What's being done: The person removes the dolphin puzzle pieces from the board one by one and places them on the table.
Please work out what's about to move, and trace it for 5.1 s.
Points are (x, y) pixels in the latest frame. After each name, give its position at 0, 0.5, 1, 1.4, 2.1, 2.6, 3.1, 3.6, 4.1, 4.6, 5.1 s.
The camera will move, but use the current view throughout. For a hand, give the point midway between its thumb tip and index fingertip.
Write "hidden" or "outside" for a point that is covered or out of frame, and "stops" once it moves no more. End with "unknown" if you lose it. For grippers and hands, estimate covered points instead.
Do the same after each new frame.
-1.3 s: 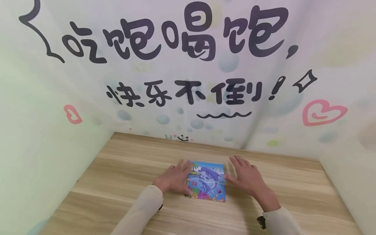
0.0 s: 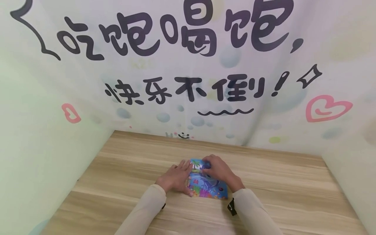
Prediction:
palm tree puzzle piece: (197, 166) (197, 166) (197, 166) (196, 165) (196, 165) (197, 166) (197, 166) (198, 164) (207, 163) (215, 163) (225, 163)
right hand: (201, 166) (199, 166) (199, 166) (199, 165) (198, 165) (199, 164) (199, 163) (200, 161) (209, 157) (217, 158) (228, 159)

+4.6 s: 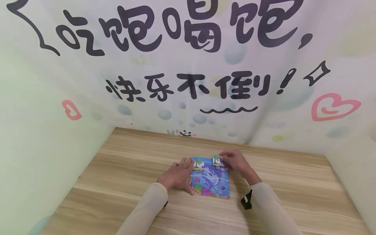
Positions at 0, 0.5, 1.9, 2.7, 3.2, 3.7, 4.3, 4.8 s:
palm tree puzzle piece: (217, 161) (227, 162) (236, 165) (236, 165) (236, 166) (236, 166) hidden hidden
right hand: (219, 156) (230, 157) (238, 162) (237, 163) (238, 163) (238, 161) (215, 166) (211, 165)

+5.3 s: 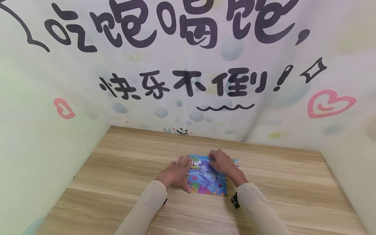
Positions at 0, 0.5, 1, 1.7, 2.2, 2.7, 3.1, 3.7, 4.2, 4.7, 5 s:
dolphin head puzzle piece: (206, 163) (206, 161) (206, 161) (216, 160) (228, 160) (235, 160) (242, 162) (249, 165) stops
right hand: (208, 161) (208, 160) (209, 159) (219, 156) (231, 156) (238, 157) (244, 158) (250, 161) (248, 164) (249, 163) (239, 160)

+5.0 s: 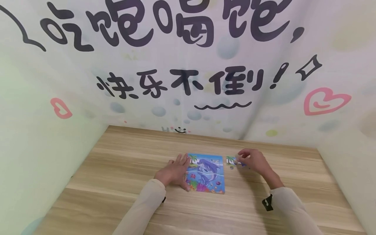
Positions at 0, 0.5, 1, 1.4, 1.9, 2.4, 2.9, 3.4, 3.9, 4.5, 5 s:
blue sky corner puzzle piece: (217, 162) (217, 162) (217, 162) (216, 161) (219, 161) (232, 161) (243, 162) (253, 163) (261, 164) stops
right hand: (237, 158) (216, 163) (216, 163) (217, 161) (221, 158) (235, 157) (246, 159) (256, 160) (263, 163) (263, 164) (258, 161)

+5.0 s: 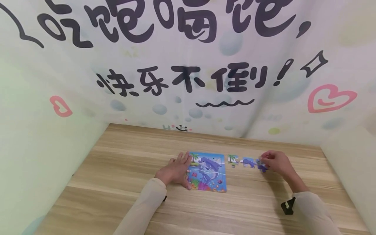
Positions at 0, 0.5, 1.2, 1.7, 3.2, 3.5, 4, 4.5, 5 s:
blue water puzzle piece: (194, 168) (194, 168) (194, 168) (195, 169) (232, 171) (234, 172) stops
right hand: (260, 159) (238, 158) (204, 164) (198, 167) (236, 167) (237, 169) (238, 171) stops

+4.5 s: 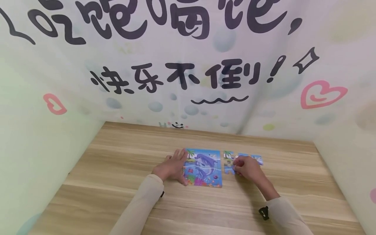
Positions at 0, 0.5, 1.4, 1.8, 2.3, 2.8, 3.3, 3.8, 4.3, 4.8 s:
dolphin body puzzle piece: (202, 166) (202, 166) (202, 166) (202, 166) (201, 165) (202, 163) (207, 162) (223, 163) (235, 165) (243, 167)
right hand: (233, 167) (233, 167) (212, 163) (204, 166) (203, 167) (204, 165) (209, 162) (225, 161) (236, 164) (245, 166)

